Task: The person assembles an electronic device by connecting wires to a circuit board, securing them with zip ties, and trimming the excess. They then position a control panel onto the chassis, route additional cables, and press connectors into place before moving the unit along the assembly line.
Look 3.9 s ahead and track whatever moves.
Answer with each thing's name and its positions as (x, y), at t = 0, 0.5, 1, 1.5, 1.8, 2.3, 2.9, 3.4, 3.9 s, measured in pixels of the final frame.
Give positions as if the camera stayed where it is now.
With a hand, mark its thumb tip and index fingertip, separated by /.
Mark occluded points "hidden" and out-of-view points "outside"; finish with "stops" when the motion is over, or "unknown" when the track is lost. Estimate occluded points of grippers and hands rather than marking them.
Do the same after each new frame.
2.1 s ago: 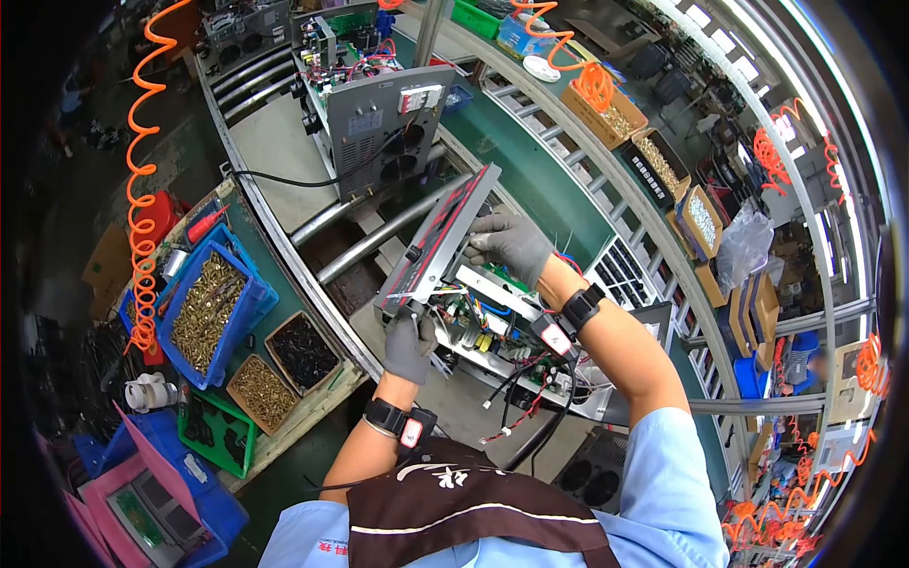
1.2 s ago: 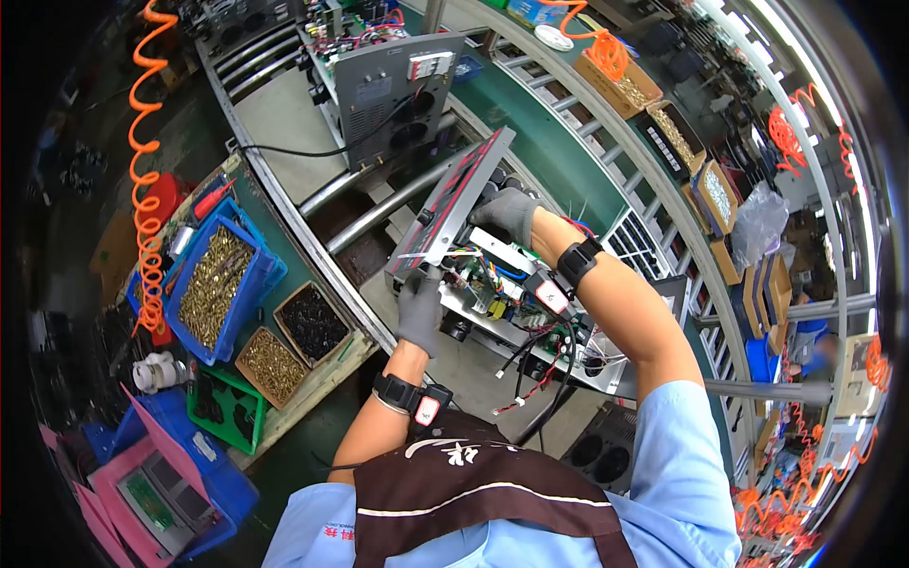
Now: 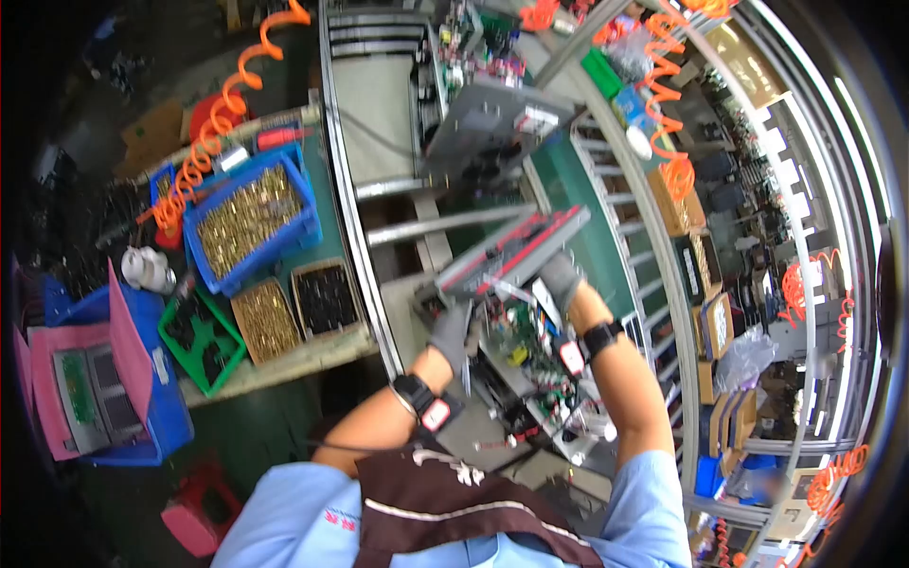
left hand: (469, 296)/(477, 312) (476, 298)/(476, 307) (483, 286)/(491, 285) (484, 288)/(488, 288) (464, 298)/(476, 298) (469, 287)/(484, 290) (488, 298)/(486, 305) (479, 291)/(486, 294) (480, 289)/(493, 293)
right hand: (517, 252)/(512, 238) (514, 272)/(515, 243) (509, 275)/(506, 268) (506, 283)/(505, 276) (492, 271)/(487, 262) (498, 273)/(489, 260) (509, 287)/(505, 267) stops

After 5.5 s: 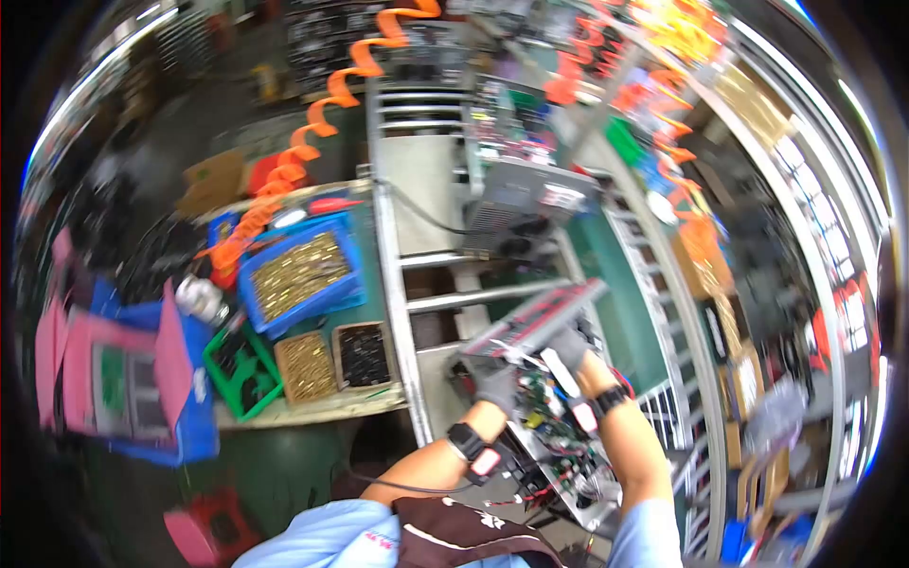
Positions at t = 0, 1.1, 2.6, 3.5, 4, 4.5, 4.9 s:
bunch of white zip ties: hidden hidden hidden (455, 473) (464, 463) (462, 483) (525, 463)
white zip tie: hidden hidden hidden hidden (475, 471) (473, 497) (538, 557)
left hand: (519, 361)/(526, 358) (500, 352)/(507, 360) (509, 346)/(515, 357) (484, 412)/(496, 429) (474, 472)/(461, 479) (474, 494)/(461, 504) (531, 463)/(518, 469)

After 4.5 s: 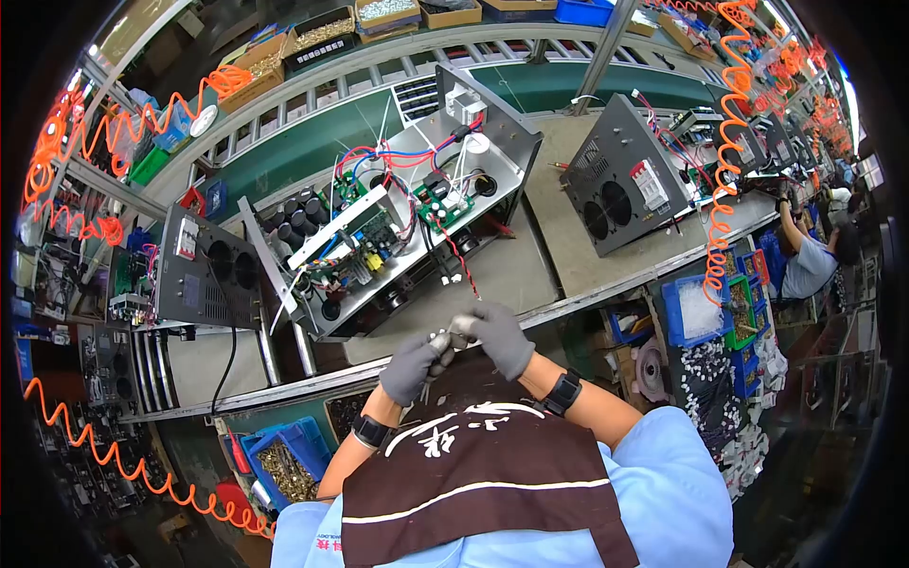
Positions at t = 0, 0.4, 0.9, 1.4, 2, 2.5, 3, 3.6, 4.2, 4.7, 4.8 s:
red and black wire harness with white connectors: (449, 250) (449, 250) (423, 252) (406, 267) hidden hidden hidden (423, 266) stops
bunch of white zip ties: (432, 348) (421, 271) hidden hidden hidden hidden hidden hidden hidden hidden hidden
white zip tie: (449, 335) (538, 249) (481, 248) hidden hidden hidden hidden (431, 264) (425, 267) stops
left hand: (445, 335)/(459, 346) (420, 265)/(429, 277) (431, 263)/(431, 267) (414, 284)/(410, 280) (409, 271)/(405, 264) (429, 252)/(429, 250) (431, 263)/(422, 254) (419, 264)/(420, 262) (420, 269)/(420, 264) (418, 269)/(417, 261) (415, 266)/(412, 257)
right hand: (463, 321)/(456, 322) (544, 238)/(539, 243) (484, 241)/(482, 249) (418, 253)/(415, 262) (419, 243)/(417, 255) (445, 255)/(445, 253) (439, 267)/(434, 264) (437, 261)/(437, 262) (431, 263)/(429, 263) stops

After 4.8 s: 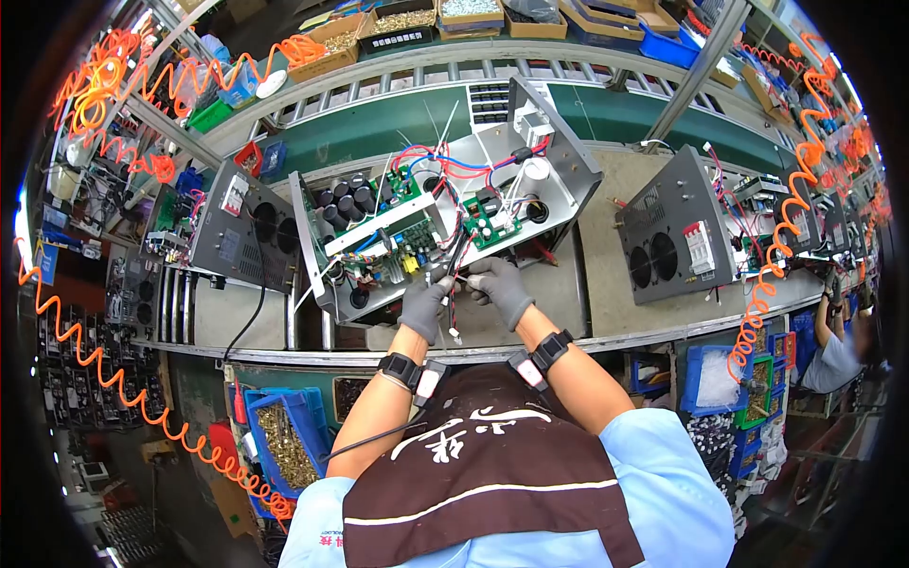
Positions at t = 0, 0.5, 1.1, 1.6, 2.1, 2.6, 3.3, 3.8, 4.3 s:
red and black wire harness with white connectors: (453, 278) (450, 271) (451, 267) (456, 262) (458, 248) (459, 248) (477, 236) (471, 249) (455, 244)
white zip tie: (457, 278) (455, 273) (451, 270) (451, 270) (450, 262) hidden hidden (469, 257) (467, 251)
right hand: (472, 278)/(466, 272) (475, 266)/(465, 270) (462, 267)/(461, 279) (458, 267)/(465, 267) (453, 265)/(453, 255) (466, 256)/(467, 255) (472, 237)/(469, 241) (485, 233)/(479, 234) (491, 237)/(487, 240)

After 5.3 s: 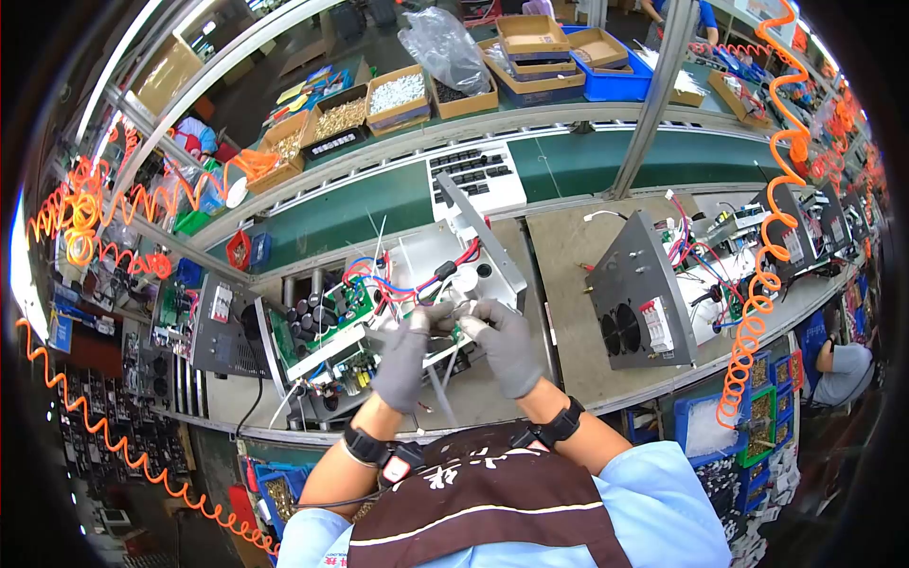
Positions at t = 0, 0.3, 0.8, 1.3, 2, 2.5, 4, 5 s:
white zip tie: (452, 321) (466, 295) (452, 270) (437, 275) (424, 266) (422, 261) stops
left hand: (417, 305)/(445, 305) (427, 248)/(422, 247) (447, 265)/(434, 276) (422, 268)/(428, 277) (417, 260)/(419, 263) (408, 251)/(412, 257) (407, 240)/(407, 246) (444, 332)/(449, 309)
right hand: (467, 323)/(466, 323) (479, 294)/(474, 291) (456, 279)/(460, 280) (441, 283)/(445, 284) (430, 278)/(425, 268) (430, 270)/(428, 273) (424, 266)/(427, 261) (437, 349)/(436, 342)

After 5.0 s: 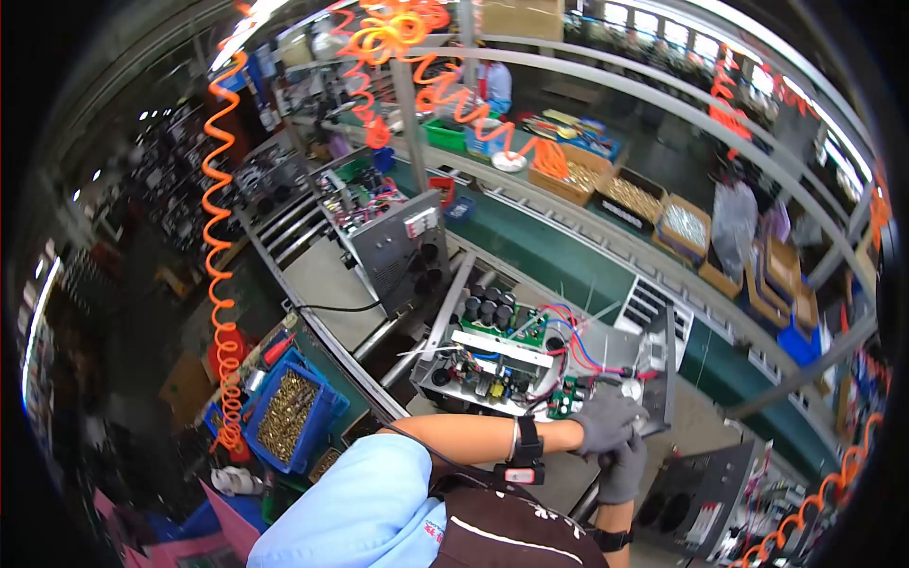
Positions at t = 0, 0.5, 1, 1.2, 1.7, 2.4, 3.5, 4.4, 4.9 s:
left hand: (633, 426)/(643, 413) (631, 411)/(627, 404) (609, 381)/(608, 377) (616, 404)/(617, 388) (593, 436)/(594, 425) (370, 254)/(350, 248) (380, 253)/(367, 256) (336, 338)/(338, 333) (580, 432)/(585, 401)
right hand: (616, 433)/(614, 426) (632, 421)/(631, 413) (630, 461)/(627, 457) (605, 460)/(602, 457) (598, 443)/(593, 444) (621, 410)/(616, 411) (602, 347)/(600, 351) (604, 431)/(603, 429) (594, 437)/(589, 436)

